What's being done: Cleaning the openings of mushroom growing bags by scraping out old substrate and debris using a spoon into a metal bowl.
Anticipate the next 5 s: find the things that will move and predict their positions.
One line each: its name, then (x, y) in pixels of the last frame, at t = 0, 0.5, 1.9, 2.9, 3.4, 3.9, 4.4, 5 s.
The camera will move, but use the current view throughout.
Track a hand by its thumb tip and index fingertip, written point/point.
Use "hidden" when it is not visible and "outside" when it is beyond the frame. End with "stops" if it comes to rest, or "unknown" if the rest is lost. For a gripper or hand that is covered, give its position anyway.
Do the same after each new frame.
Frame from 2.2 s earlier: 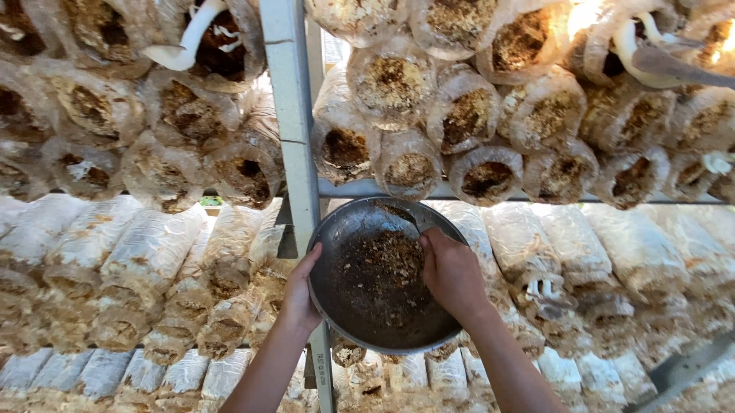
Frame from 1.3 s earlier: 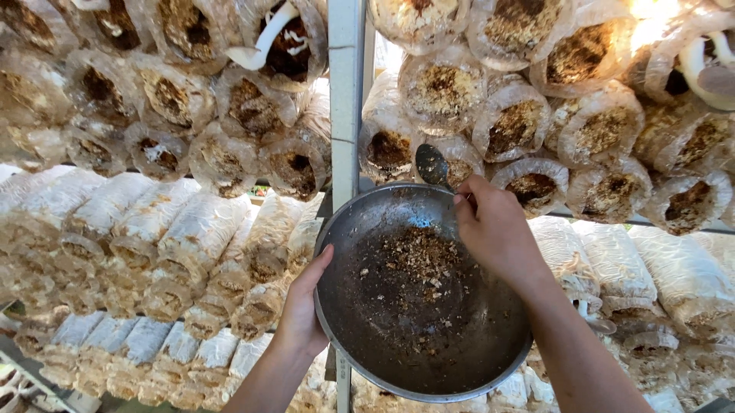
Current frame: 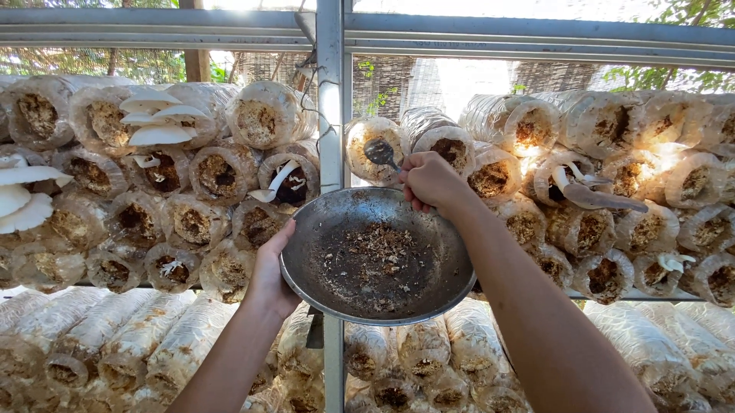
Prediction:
metal spoon: (392, 163) (396, 165) (398, 161) (391, 179) (402, 153) (401, 164) stops
right hand: (403, 176)/(399, 184) (405, 179)/(396, 188) (406, 185)/(397, 189) (403, 197)/(395, 210) (409, 163)/(406, 176) (411, 180)/(405, 183) (410, 177)/(408, 181) (410, 172)/(402, 174)

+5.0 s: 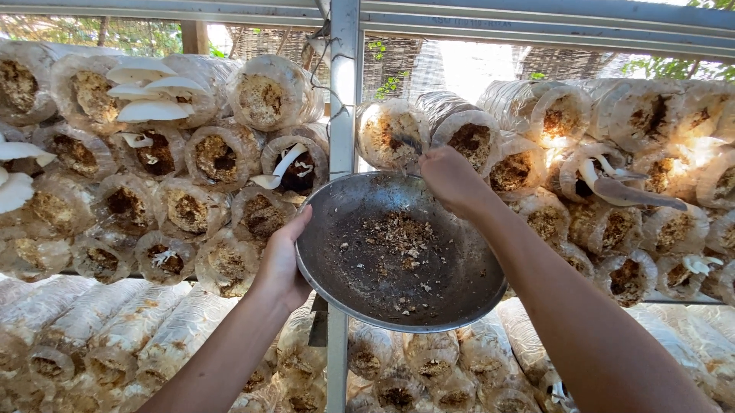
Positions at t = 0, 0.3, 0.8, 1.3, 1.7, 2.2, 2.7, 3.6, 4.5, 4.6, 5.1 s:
metal spoon: (417, 149) (412, 155) (414, 160) (409, 164) (414, 134) (422, 129) (421, 140) (412, 143) (412, 130) (405, 137) (405, 132)
right hand: (428, 161)/(417, 162) (416, 167)/(417, 163) (422, 171)/(417, 174) (418, 176)/(415, 174) (424, 141)/(421, 143) (430, 147)/(431, 144) (422, 160)/(423, 161) (417, 157)/(417, 160) (420, 146)/(416, 158) (414, 153)/(410, 163) (421, 152)/(418, 156)

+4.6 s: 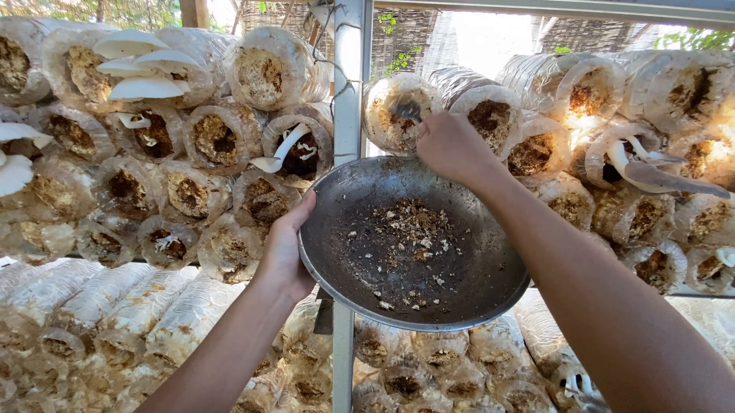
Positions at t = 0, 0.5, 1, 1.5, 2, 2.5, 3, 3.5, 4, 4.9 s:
metal spoon: (416, 117) (415, 111) (421, 123) (425, 107) (424, 134) (415, 130) (419, 126) (429, 116) (425, 138) (436, 118)
right hand: (424, 134)/(420, 145) (432, 132)/(429, 137) (451, 139)/(453, 147) (454, 123)/(459, 131) (445, 143)/(445, 157) (427, 151)/(425, 168) (432, 156)/(418, 163) (434, 137)/(427, 145) (428, 165)/(420, 173) (427, 148)/(432, 142)

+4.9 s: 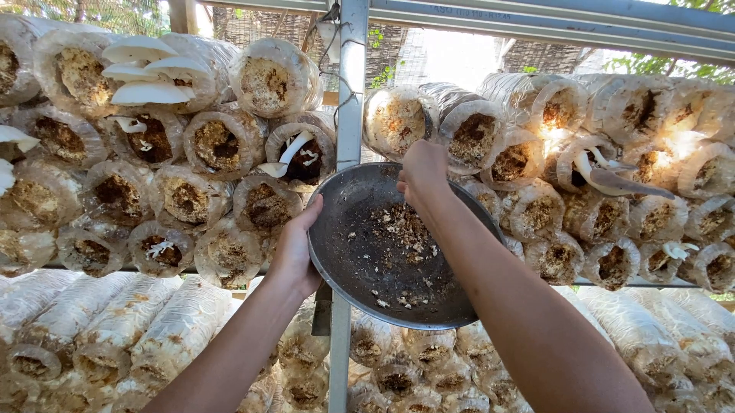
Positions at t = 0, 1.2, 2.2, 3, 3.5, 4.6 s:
right hand: (420, 156)/(423, 151) (427, 148)/(428, 146) (424, 141)/(421, 142) (430, 144)/(429, 146) (435, 138)/(430, 138) (433, 155)/(428, 159)

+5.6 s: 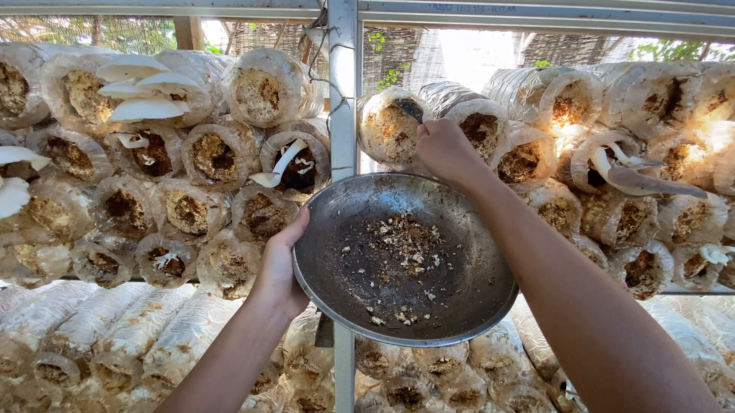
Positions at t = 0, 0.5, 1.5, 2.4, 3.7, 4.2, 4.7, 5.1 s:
metal spoon: (418, 117) (421, 115) (413, 122) (416, 138) (410, 143) (416, 152) (416, 152) (404, 133)
right hand: (424, 131)/(421, 133) (427, 130)/(427, 129) (421, 139)/(421, 154) (427, 160)/(425, 166) (432, 154)/(437, 170) (436, 166)/(439, 182) (436, 167)/(439, 182) (420, 153)/(421, 161)

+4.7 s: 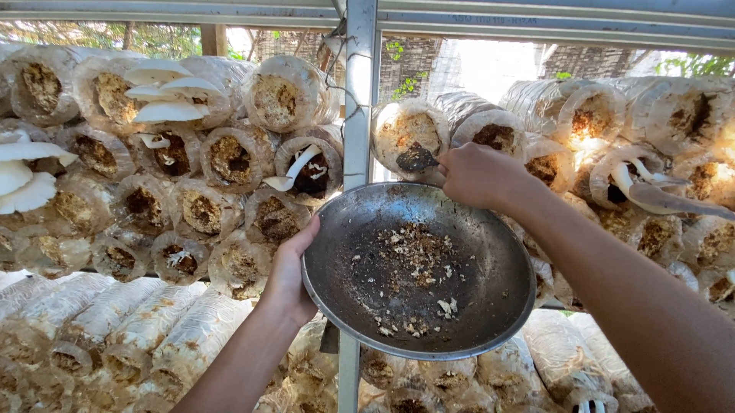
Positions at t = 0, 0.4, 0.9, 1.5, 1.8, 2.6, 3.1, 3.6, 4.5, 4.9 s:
metal spoon: (430, 162) (418, 142) (434, 151) (435, 167) (436, 139) (433, 150) (441, 151) (435, 154) (424, 160) (427, 155)
right hand: (450, 177)/(452, 193) (434, 163)/(435, 170) (459, 164)/(459, 179) (460, 189)/(456, 204) (451, 164)/(442, 173) (445, 172)/(435, 173) (448, 165)/(448, 168) (447, 157)/(442, 177) (438, 166)/(441, 179) (445, 170)/(452, 172)

